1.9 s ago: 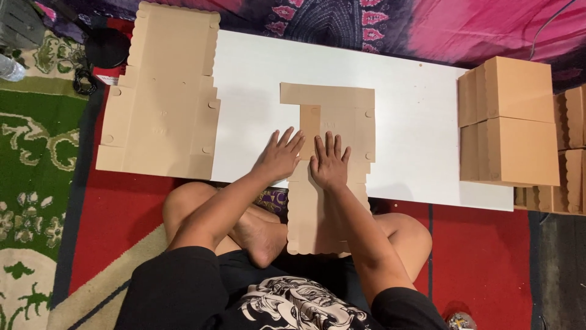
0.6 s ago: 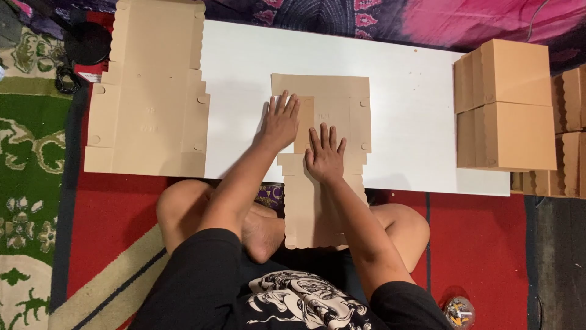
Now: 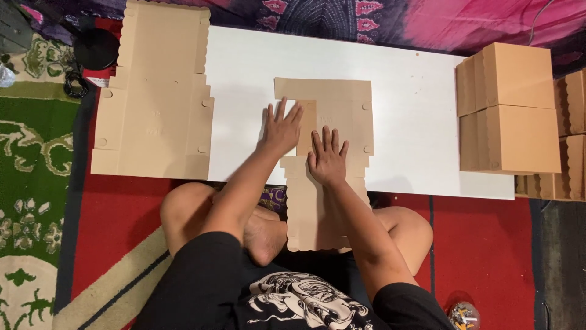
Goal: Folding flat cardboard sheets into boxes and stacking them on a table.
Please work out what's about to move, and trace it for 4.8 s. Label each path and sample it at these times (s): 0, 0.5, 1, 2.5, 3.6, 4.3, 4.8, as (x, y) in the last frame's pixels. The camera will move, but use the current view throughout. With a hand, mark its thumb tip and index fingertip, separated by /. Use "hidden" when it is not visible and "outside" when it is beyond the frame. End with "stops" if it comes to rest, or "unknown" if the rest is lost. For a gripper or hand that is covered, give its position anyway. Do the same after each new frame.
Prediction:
left hand: (297, 125)/(301, 108) (298, 153)/(302, 136) (298, 118)/(300, 101) (299, 124)/(300, 106) (295, 141)/(300, 123) stops

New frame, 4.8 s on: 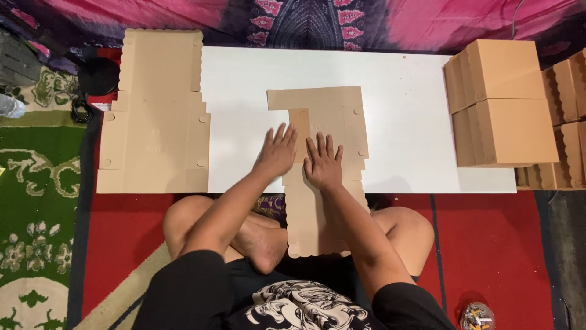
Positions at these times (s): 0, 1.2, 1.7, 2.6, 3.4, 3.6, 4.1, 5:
flat brown cardboard box blank: (322, 165) (310, 158) (303, 153) (302, 159) (298, 157) stops
left hand: (294, 149)/(295, 131) (280, 154)/(276, 134) (271, 155)/(266, 135) (266, 135)/(263, 118) (265, 129)/(262, 110) (264, 128)/(260, 109) (263, 136)/(261, 118) (264, 126)/(261, 109)
right hand: (307, 160)/(308, 139) (293, 154)/(291, 134) (285, 153)/(282, 133) (286, 157)/(283, 137) (285, 159)/(281, 139) stops

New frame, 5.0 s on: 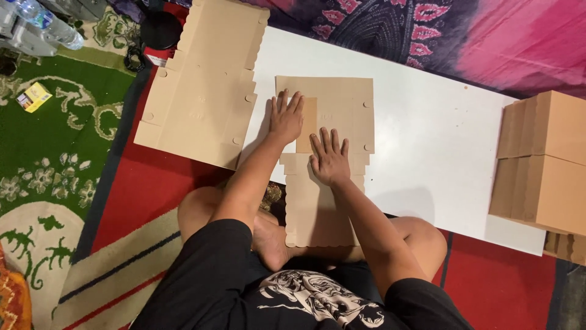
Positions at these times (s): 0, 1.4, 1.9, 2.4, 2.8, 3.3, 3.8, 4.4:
left hand: (301, 116)/(302, 98) (296, 122)/(299, 105) (296, 145)/(300, 128) (301, 113)/(304, 95) (300, 147)/(304, 129) (302, 109)/(298, 93) (278, 151)/(274, 136) (281, 155)/(273, 142)
right hand: (313, 157)/(312, 135) (311, 156)/(312, 134) (311, 155)/(311, 134) (312, 154)/(314, 133) (312, 155)/(313, 132) (312, 152)/(314, 131) (374, 158)/(371, 145) (359, 184)/(360, 164)

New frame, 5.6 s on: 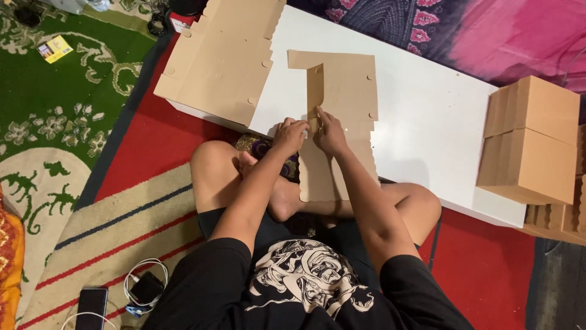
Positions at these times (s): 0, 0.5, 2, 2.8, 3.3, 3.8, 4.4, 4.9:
left hand: (304, 134)/(307, 132) (300, 124)/(314, 105) (306, 131)/(302, 111) stops
right hand: (319, 131)/(317, 106) (315, 141)/(306, 121) (313, 138)/(313, 120) (311, 142)/(311, 125) (307, 148)/(309, 130) (306, 141)/(311, 124) (309, 136)/(311, 118) (310, 131)/(312, 112)

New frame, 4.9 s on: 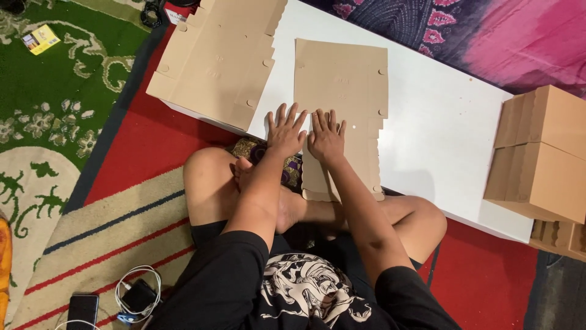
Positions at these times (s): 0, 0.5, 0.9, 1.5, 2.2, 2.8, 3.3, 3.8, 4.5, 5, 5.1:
right hand: (313, 133)/(315, 113) (310, 139)/(315, 122) (310, 151)/(314, 132) (310, 145)/(314, 126) (311, 154)/(314, 133) (311, 148)/(315, 129) (312, 128)/(317, 110) (310, 137)/(314, 119) (311, 137)/(314, 118) (310, 151)/(314, 132) (310, 143)/(315, 124)

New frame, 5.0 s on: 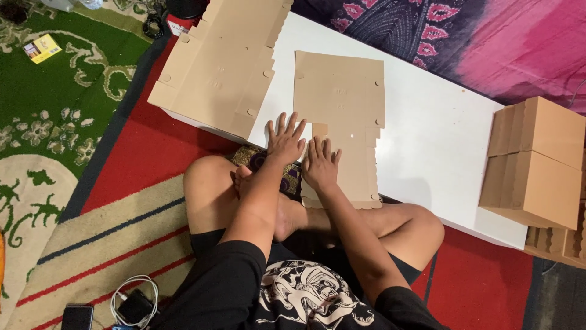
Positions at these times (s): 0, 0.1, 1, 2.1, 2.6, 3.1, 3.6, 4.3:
right hand: (307, 160)/(312, 141) (308, 151)/(313, 133) (307, 139)/(312, 122) (310, 165)/(311, 146) (307, 147)/(311, 130) (310, 136)/(314, 119) (308, 146)/(312, 129) (345, 167)/(343, 158)

